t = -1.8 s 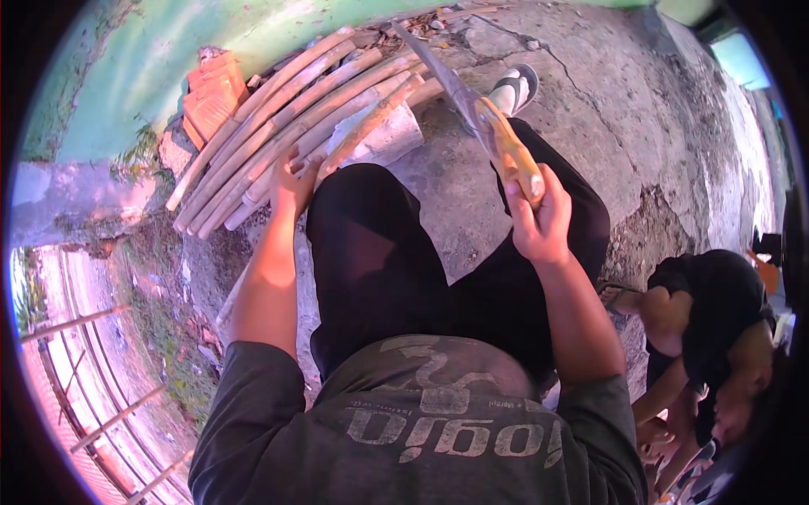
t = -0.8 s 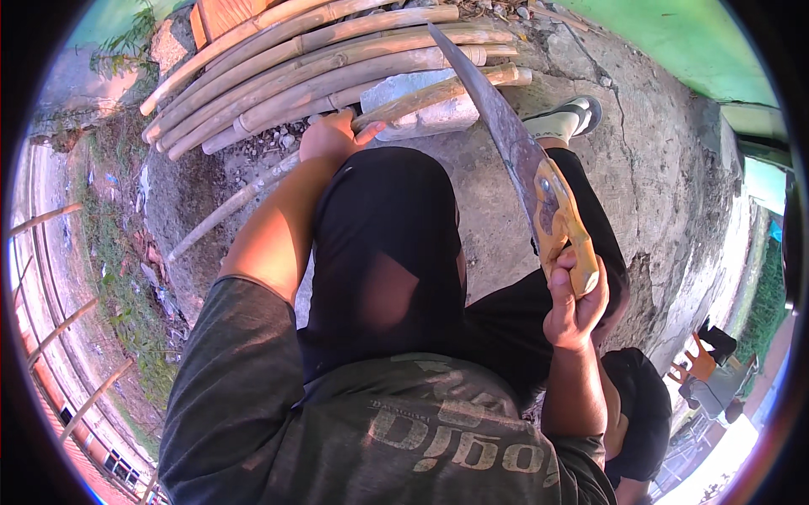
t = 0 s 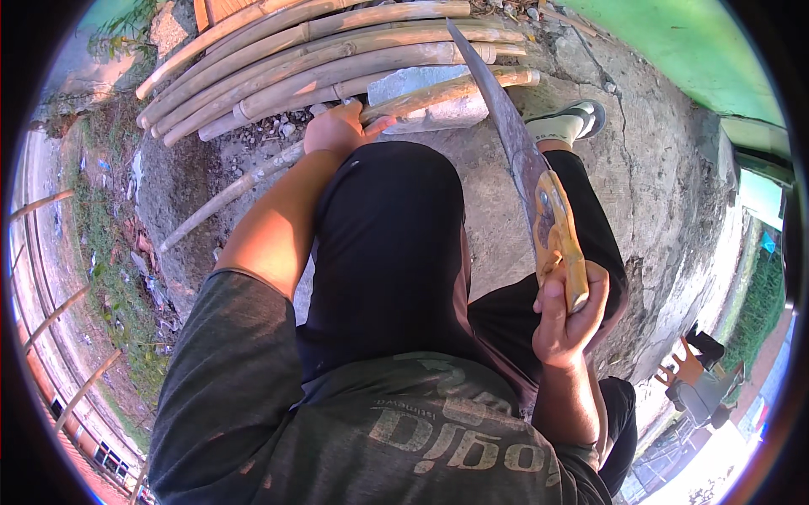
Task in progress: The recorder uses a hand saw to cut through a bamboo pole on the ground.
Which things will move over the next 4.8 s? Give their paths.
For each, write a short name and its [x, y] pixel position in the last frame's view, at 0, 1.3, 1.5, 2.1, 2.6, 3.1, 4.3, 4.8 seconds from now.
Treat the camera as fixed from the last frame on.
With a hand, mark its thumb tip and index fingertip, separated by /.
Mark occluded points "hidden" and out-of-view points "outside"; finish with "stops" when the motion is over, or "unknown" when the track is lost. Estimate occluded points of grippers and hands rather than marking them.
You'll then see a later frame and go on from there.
hand saw with yellow handle: [527, 167] [527, 181] [508, 121] [519, 152] [516, 146] [510, 117] [545, 173] [546, 174]
left hand: [394, 119]/[354, 121] [396, 120]/[356, 121] [398, 119]/[358, 117] [395, 119]/[356, 118] [395, 122]/[357, 120] [397, 120]/[360, 117] [393, 122]/[354, 116] [379, 107]/[350, 103]
right hand: [547, 277]/[566, 264] [587, 289]/[550, 269] [557, 190]/[534, 208] [571, 228]/[542, 243] [559, 214]/[534, 222] [560, 174]/[537, 195] [604, 301]/[573, 296] [605, 308]/[574, 298]

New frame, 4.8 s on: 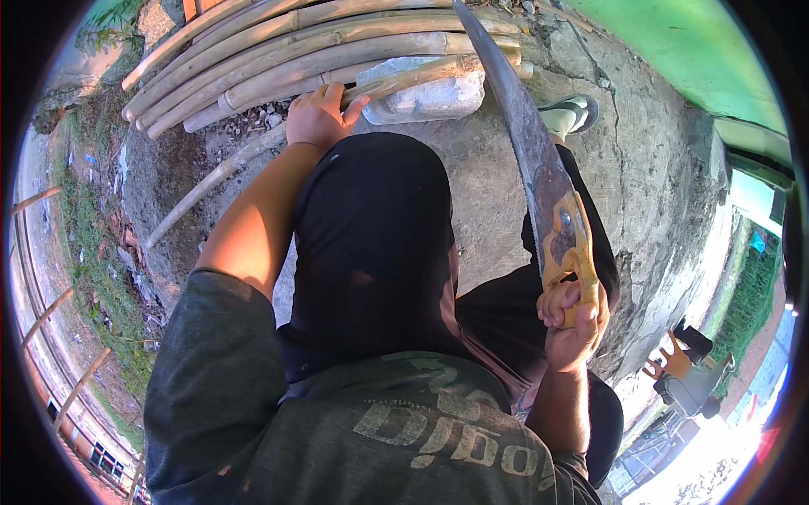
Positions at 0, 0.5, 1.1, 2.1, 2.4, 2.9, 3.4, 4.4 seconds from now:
hand saw with yellow handle: [541, 169] [538, 176] [545, 179] [552, 180] [554, 181] [548, 181] [532, 187] [517, 184]
long thin bamboo pole: [339, 101] [340, 110] [341, 114] [344, 123] [342, 124] [344, 115] stops
left hand: [369, 97]/[339, 92] [375, 109]/[339, 94] [378, 120]/[343, 95] [378, 124]/[342, 120] [371, 125]/[341, 112] [373, 118]/[347, 114] [370, 101]/[345, 110] [375, 102]/[344, 107]

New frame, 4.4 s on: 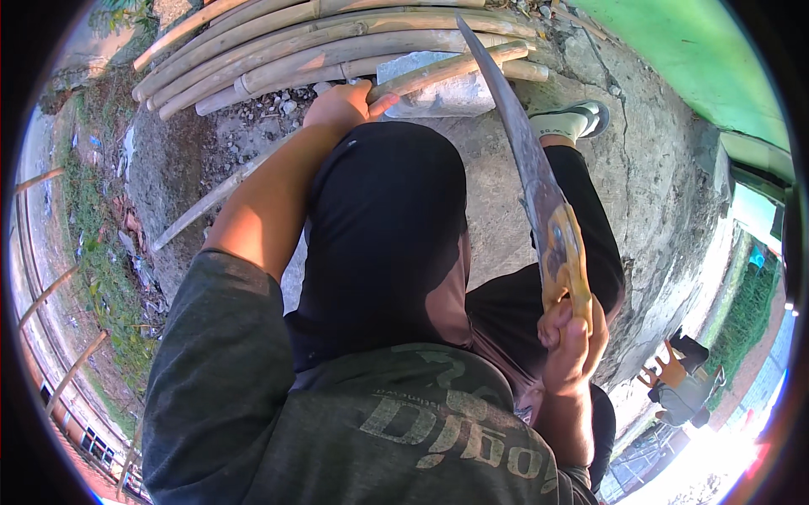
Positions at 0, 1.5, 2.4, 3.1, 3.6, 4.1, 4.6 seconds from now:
hand saw with yellow handle: [537, 181] [530, 163] [535, 170] [530, 173] [549, 177] [539, 181] [525, 147]
long thin bamboo pole: [362, 98] [362, 95] [364, 95] [363, 97] [362, 96] [351, 84] [353, 85]
left hand: [395, 93]/[363, 96] [398, 95]/[363, 100] [398, 94]/[362, 98] [396, 109]/[362, 98] [369, 101]/[361, 92] [373, 89]/[352, 82] [395, 87]/[356, 88]
right hand: [580, 307]/[555, 306] [560, 267]/[537, 266] [574, 294]/[543, 287] [579, 292]/[538, 297] [613, 282]/[572, 301] [599, 308]/[557, 318] [584, 246]/[547, 272]

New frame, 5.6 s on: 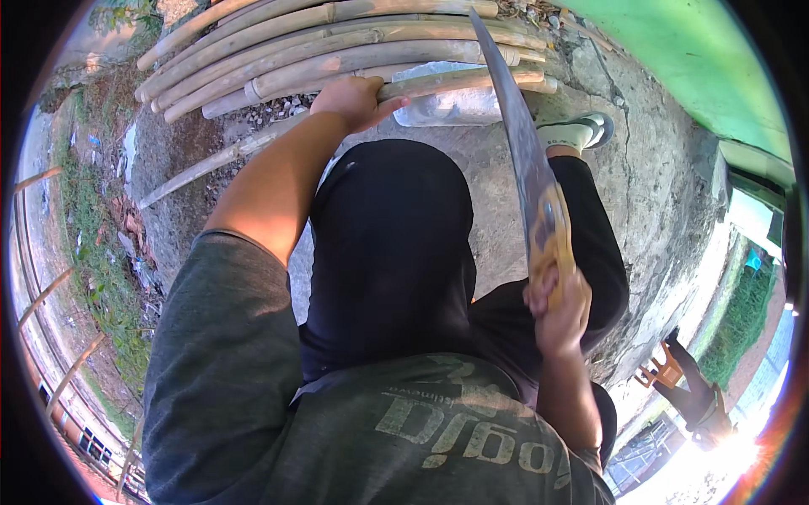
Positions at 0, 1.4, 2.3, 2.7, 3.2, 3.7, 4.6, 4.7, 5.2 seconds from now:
hand saw with yellow handle: [532, 167] [535, 191] [530, 174] [522, 126] [523, 129] [524, 129] [523, 119] [531, 168] [532, 162]
right hand: [577, 253]/[549, 275] [569, 283]/[537, 303] [558, 256]/[532, 282] [556, 206]/[534, 237] [555, 209]/[531, 240] [554, 213]/[533, 241] [548, 199]/[527, 225] [563, 247]/[537, 272] [563, 240]/[535, 263]

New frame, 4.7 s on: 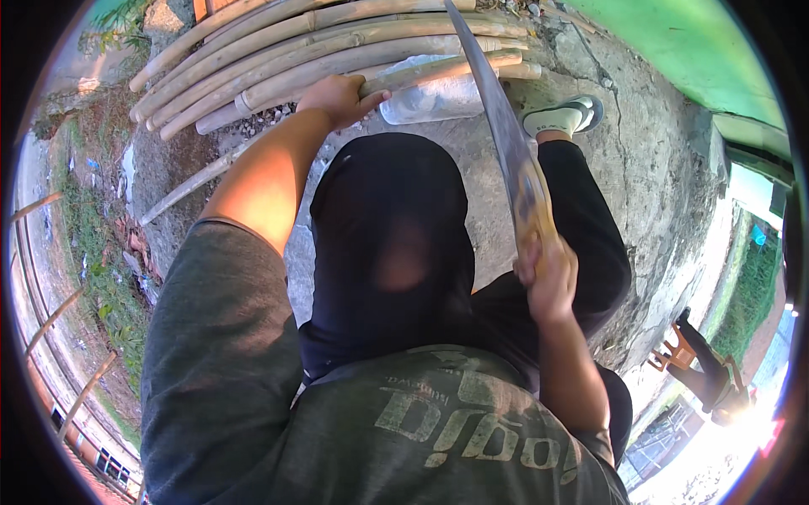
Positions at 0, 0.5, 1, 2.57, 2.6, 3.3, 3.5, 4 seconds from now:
hand saw with yellow handle: [514, 151] [514, 146] [515, 157] [500, 115] [499, 115] [503, 113] [504, 112] [514, 134]
left hand: [392, 95]/[356, 100] [389, 97]/[355, 100] [389, 89]/[352, 95] [389, 96]/[354, 99] [389, 96]/[355, 99] [388, 107]/[357, 98] [385, 112]/[361, 104] [387, 104]/[369, 99]
right hand: [554, 227]/[530, 254] [553, 219]/[528, 245] [550, 226]/[527, 251] [540, 189]/[517, 214] [540, 189]/[517, 214] [550, 187]/[522, 211] [554, 183]/[527, 210] [564, 208]/[535, 234]

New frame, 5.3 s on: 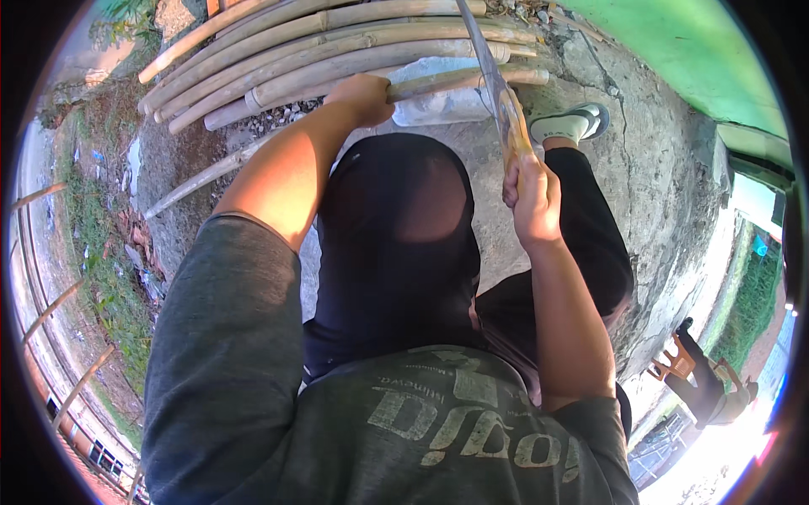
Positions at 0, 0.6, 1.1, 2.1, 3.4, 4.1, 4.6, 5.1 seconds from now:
hand saw with yellow handle: [499, 95] [513, 142] [513, 151] [563, 166] [543, 193] [532, 190] [553, 187] [541, 193]
right hand: [534, 159]/[516, 191] [554, 215]/[528, 247] [552, 227]/[523, 251] [614, 288]/[569, 296] [605, 310]/[563, 321] [580, 297]/[550, 306] [607, 313]/[577, 307] [597, 316]/[569, 314]

